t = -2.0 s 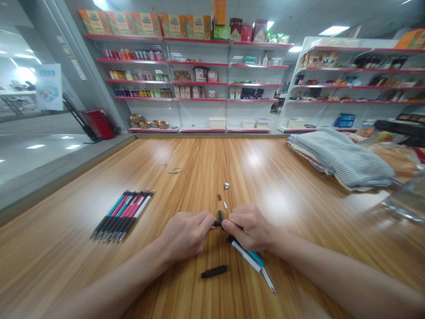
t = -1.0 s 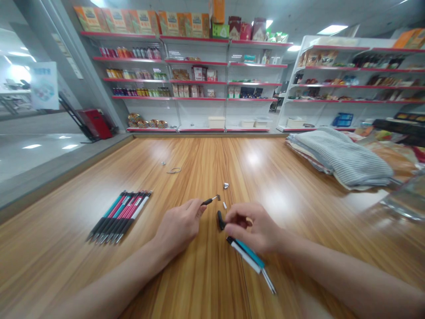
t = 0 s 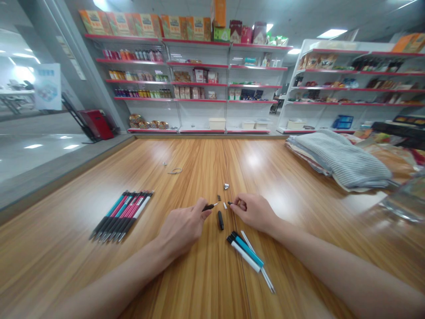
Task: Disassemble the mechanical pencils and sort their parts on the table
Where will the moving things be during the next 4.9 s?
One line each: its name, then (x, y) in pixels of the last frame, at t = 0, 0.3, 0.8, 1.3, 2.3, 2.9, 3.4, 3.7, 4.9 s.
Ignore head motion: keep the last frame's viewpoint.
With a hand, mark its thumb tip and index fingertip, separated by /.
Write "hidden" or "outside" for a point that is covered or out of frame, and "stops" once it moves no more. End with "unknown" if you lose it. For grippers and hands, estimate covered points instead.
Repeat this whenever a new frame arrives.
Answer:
teal mechanical pencil with black grip: (207, 208) (211, 212) (210, 213) (209, 212) (207, 214) (208, 214) (209, 210) (208, 209) (213, 215)
left hand: (208, 212)/(205, 213) (208, 216)/(205, 221) (207, 217)/(204, 222) (208, 216)/(203, 222) (211, 217)/(204, 223) (210, 217)/(204, 223) (208, 214)/(204, 221) (207, 213)/(204, 218) (212, 218)/(208, 220)
right hand: (234, 205)/(238, 209) (237, 197)/(241, 208) (235, 207)/(238, 209) (237, 203)/(238, 204) (240, 205)/(233, 204) (236, 210)/(229, 208) (236, 210)/(230, 207) (233, 209)/(226, 208) (226, 221)/(224, 209)

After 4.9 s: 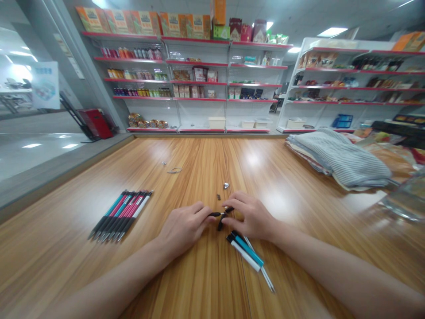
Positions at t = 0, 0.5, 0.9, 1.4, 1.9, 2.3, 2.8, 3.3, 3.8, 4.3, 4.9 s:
teal mechanical pencil with black grip: (212, 214) (216, 202) (216, 202) (212, 202) (207, 202) (198, 198) (209, 208) (219, 213) (209, 206) stops
left hand: (212, 218)/(208, 220) (204, 206)/(207, 203) (190, 201)/(204, 200) (186, 197)/(196, 199) (197, 200)/(201, 199) (189, 193)/(189, 198) (210, 214)/(211, 206) (203, 222)/(224, 211) (199, 215)/(213, 206) stops
right hand: (226, 221)/(223, 208) (238, 201)/(240, 209) (238, 200)/(240, 210) (234, 205)/(236, 211) (230, 206)/(241, 216) (234, 205)/(237, 211) (230, 208)/(230, 211) (228, 211)/(236, 218) (233, 199)/(228, 182) (231, 204)/(222, 201) (239, 196)/(233, 198)

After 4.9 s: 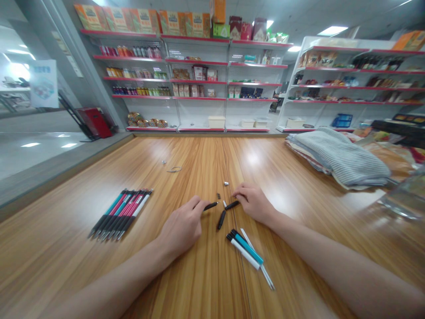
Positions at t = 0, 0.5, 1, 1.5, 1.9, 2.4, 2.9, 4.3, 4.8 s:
teal mechanical pencil with black grip: (209, 206) (212, 209) (213, 210) (216, 213) (216, 214) (215, 212) (215, 211) (218, 215) (215, 216)
left hand: (199, 214)/(210, 206) (210, 216)/(216, 209) (212, 218)/(217, 210) (212, 220)/(219, 211) (212, 221)/(219, 212) (210, 220)/(220, 211) (211, 218)/(218, 211) (212, 221)/(222, 215) (211, 220)/(219, 215)
right hand: (238, 195)/(233, 197) (241, 197)/(230, 193) (233, 208)/(231, 208) (230, 214)/(228, 213) (228, 217)/(228, 214) (229, 215)/(223, 210) (228, 214)/(224, 212) (228, 218)/(234, 222) (227, 218)/(234, 223)

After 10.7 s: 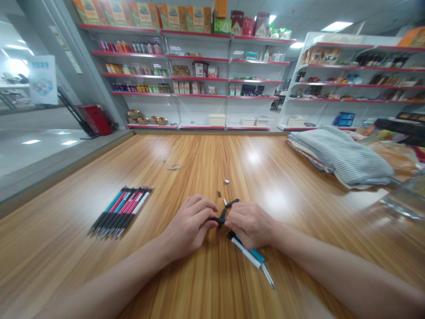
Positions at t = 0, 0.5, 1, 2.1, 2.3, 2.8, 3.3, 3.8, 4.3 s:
teal mechanical pencil with black grip: (214, 219) (214, 216) (210, 220) (198, 208) (188, 209) (189, 219) (189, 219) (184, 206) (100, 188)
left hand: (213, 221)/(218, 221) (215, 221)/(221, 216) (212, 218)/(213, 222) (197, 195)/(191, 182) (194, 190)/(193, 179) (199, 197)/(202, 191) (201, 196)/(203, 189) (192, 188)/(197, 175) (122, 187)/(115, 182)
right hand: (229, 224)/(237, 230) (230, 223)/(236, 229) (229, 226)/(239, 234) (228, 226)/(236, 229) (230, 219)/(239, 226) (230, 215)/(240, 223) (232, 210)/(244, 220) stops

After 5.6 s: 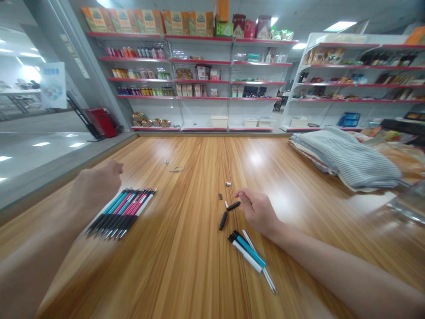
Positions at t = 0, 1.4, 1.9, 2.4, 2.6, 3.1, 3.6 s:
white pencil barrel with black top: (246, 253) (247, 260) (231, 225) (200, 192) (200, 194) (212, 199) (212, 204)
left hand: (120, 171)/(121, 171) (235, 258)/(240, 251) (218, 223)/(221, 229) (202, 197)/(202, 196) (202, 197)/(201, 197) (205, 207)/(212, 199) (205, 208)/(210, 208)
right hand: (243, 196)/(237, 199) (238, 204)/(242, 210) (238, 206)/(237, 208) (238, 209)/(235, 209) (237, 207)/(235, 209) (238, 210)/(229, 207) (237, 208)/(230, 204)

